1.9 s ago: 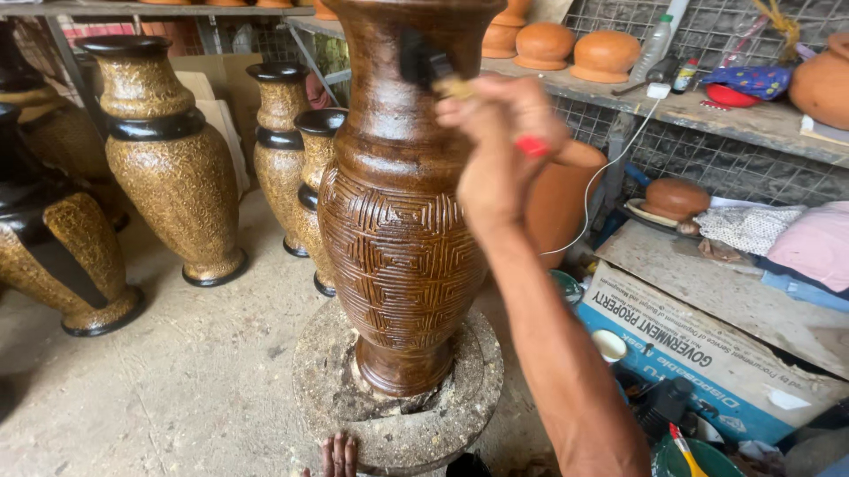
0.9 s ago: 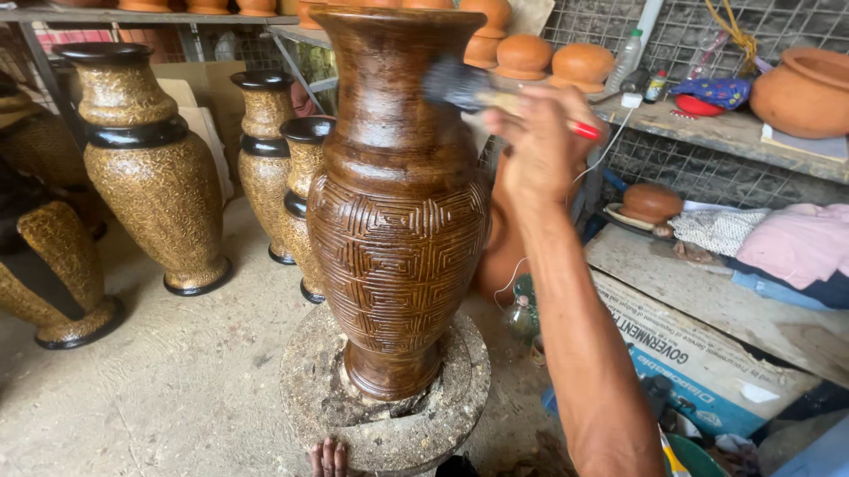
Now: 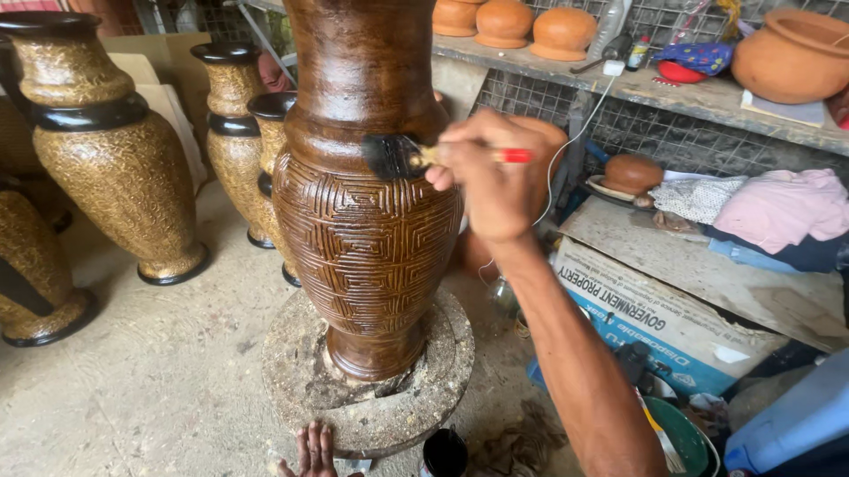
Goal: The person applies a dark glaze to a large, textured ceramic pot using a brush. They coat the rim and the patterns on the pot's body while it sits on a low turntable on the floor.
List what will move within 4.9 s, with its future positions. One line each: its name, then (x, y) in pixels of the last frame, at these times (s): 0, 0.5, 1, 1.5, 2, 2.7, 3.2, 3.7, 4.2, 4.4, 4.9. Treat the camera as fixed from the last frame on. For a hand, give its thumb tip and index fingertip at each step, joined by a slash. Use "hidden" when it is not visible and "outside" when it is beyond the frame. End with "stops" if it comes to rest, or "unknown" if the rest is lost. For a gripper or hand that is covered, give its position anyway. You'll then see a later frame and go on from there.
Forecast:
red-tipped brush with black bristles: (431, 156) (467, 209) (493, 264) (503, 295) (502, 314) (418, 384) (407, 393) (423, 380) (413, 401) (462, 363) (440, 365)
large brown carved vase: (369, 192) (369, 192) (369, 192) (369, 192) (369, 192) (369, 215) (359, 221) (359, 221) (367, 227) (377, 231) (373, 213)
left hand: (361, 447)/(328, 410) (362, 475)/(325, 427) outside/(323, 429) outside/(322, 433) outside/(322, 428) outside/(325, 430) outside/(323, 435) outside/(318, 438) outside/(315, 426) outside/(311, 417) outside/(309, 421)
right hand: (458, 143)/(448, 154) (495, 196)/(485, 201) (512, 262)/(511, 259) (516, 306)/(520, 297) (499, 331)/(506, 323) (429, 392)/(433, 388) (429, 391)/(429, 391) (433, 384)/(437, 381) (415, 403)/(414, 408) (467, 365)/(467, 362) (453, 369)/(456, 362)

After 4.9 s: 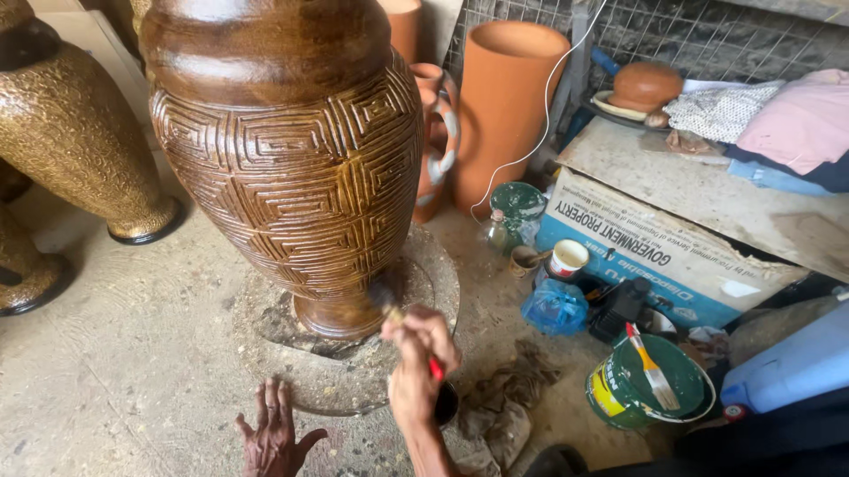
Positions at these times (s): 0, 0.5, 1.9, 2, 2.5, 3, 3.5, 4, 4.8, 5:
red-tipped brush with black bristles: (398, 321) (368, 309) (463, 158) (401, 167) (347, 126) (355, 305) (360, 219) (438, 308) (407, 305) (448, 242)
large brown carved vase: (295, 152) (289, 143) (272, 143) stops
right hand: (414, 324)/(415, 317) (381, 329)/(380, 320) (478, 155)/(471, 151) (414, 164)/(406, 165) (348, 113)/(350, 121) (358, 332)/(362, 340) (362, 261)/(356, 259) (445, 310)/(437, 309) (419, 296)/(423, 294) (457, 235)/(469, 236)

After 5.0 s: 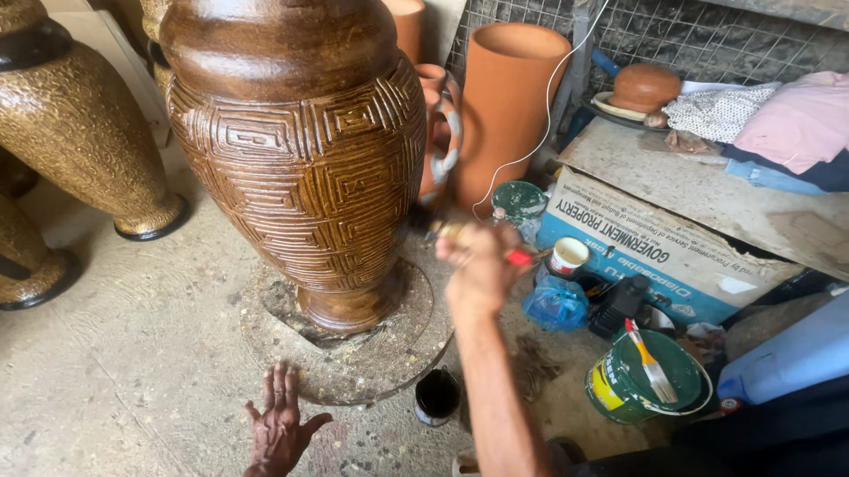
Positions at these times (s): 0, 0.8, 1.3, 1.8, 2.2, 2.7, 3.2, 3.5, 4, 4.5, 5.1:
red-tipped brush with black bristles: (456, 236) (365, 166) (399, 91) (424, 71) (431, 102) (422, 58) (422, 130) (473, 168) (457, 202) (430, 243) (366, 308)
right hand: (465, 229)/(477, 231) (419, 159)/(411, 153) (421, 45)/(415, 58) (443, 23)/(448, 53) (449, 64)/(449, 99) (415, 26)/(422, 60) (421, 100)/(422, 125) (493, 147)/(482, 165) (470, 205)/(472, 203) (430, 256)/(439, 252) (385, 317)/(384, 312)

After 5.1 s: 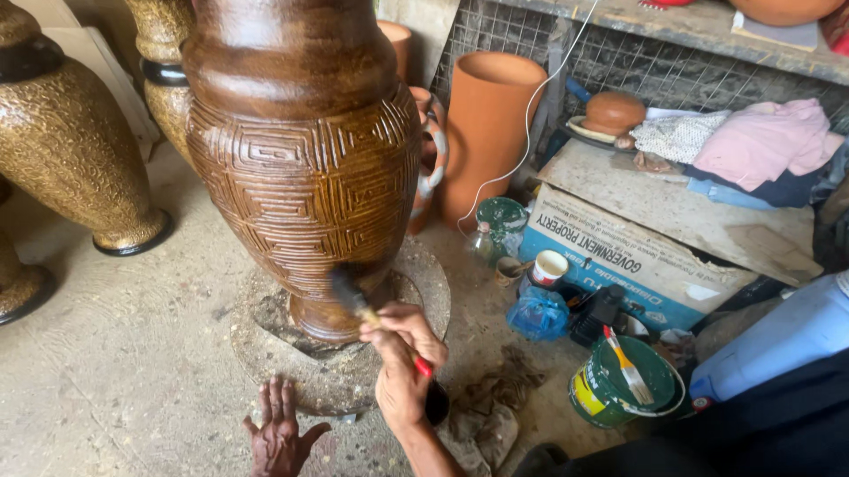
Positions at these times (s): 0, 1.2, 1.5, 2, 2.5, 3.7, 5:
red-tipped brush with black bristles: (371, 318) (427, 293) (375, 337) (359, 342) (406, 313) (333, 369) (421, 351)
left hand: (329, 427)/(287, 379) (325, 431)/(281, 383) (324, 431)/(279, 385) (325, 431)/(281, 383) (323, 423)/(279, 383) (322, 425)/(278, 379) (301, 438)/(256, 384)
right hand: (389, 327)/(389, 322) (429, 297)/(432, 296) (386, 341)/(387, 340) (365, 345)/(373, 345) (416, 310)/(416, 311) (335, 369)/(332, 370) (435, 349)/(432, 350)

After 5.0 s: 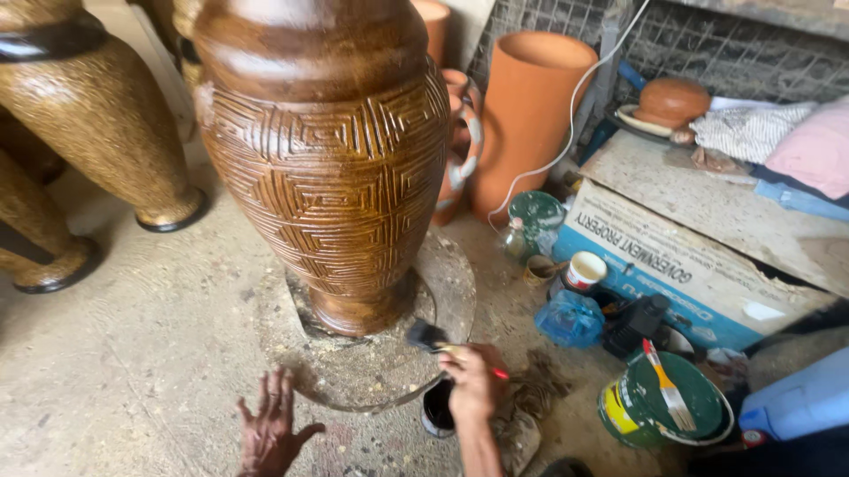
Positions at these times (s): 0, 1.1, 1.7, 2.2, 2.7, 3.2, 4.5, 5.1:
red-tipped brush with black bristles: (451, 351) (455, 98) (401, 114) outside outside outside (422, 92) (389, 226)
large brown carved vase: (326, 156) (303, 130) stops
left hand: (326, 426)/(286, 369) (338, 418)/(302, 360) (339, 415)/(302, 359) (343, 408)/(305, 358) (340, 406)/(304, 358) (346, 404)/(311, 356) (341, 414)/(305, 360) (341, 420)/(305, 366)
right hand: (465, 350)/(463, 352) (459, 56)/(453, 68) (394, 104)/(400, 113) outside outside outside (440, 111)/(437, 107) (395, 258)/(386, 262)

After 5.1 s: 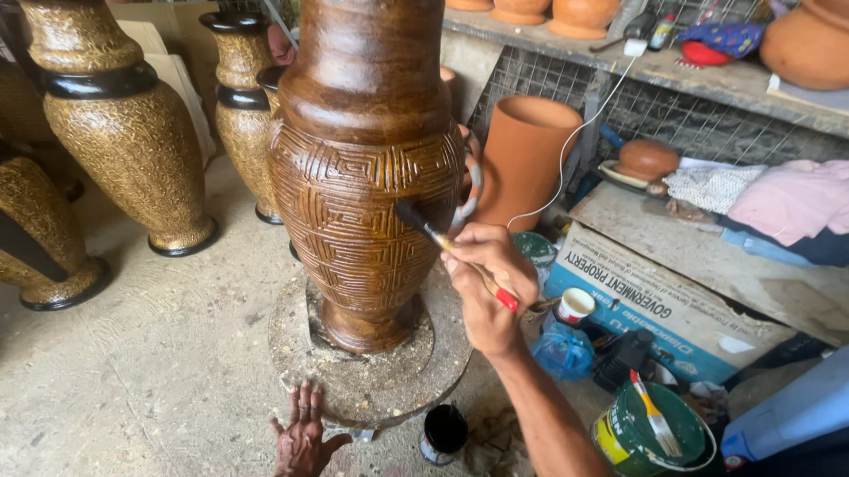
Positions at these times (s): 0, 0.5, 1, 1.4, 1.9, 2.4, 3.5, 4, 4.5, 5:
red-tipped brush with black bristles: (448, 246) (409, 339) (430, 335) (523, 179) (459, 289) (415, 256) (497, 275) (477, 288) (443, 319) (436, 330)
right hand: (451, 273)/(445, 275) (403, 341)/(404, 352) (438, 329)/(434, 333) (557, 186)/(554, 192) (474, 278)/(482, 277) (425, 276)/(421, 275) (494, 283)/(500, 276) (477, 307)/(480, 299) (444, 330)/(448, 324) (455, 333)/(454, 330)

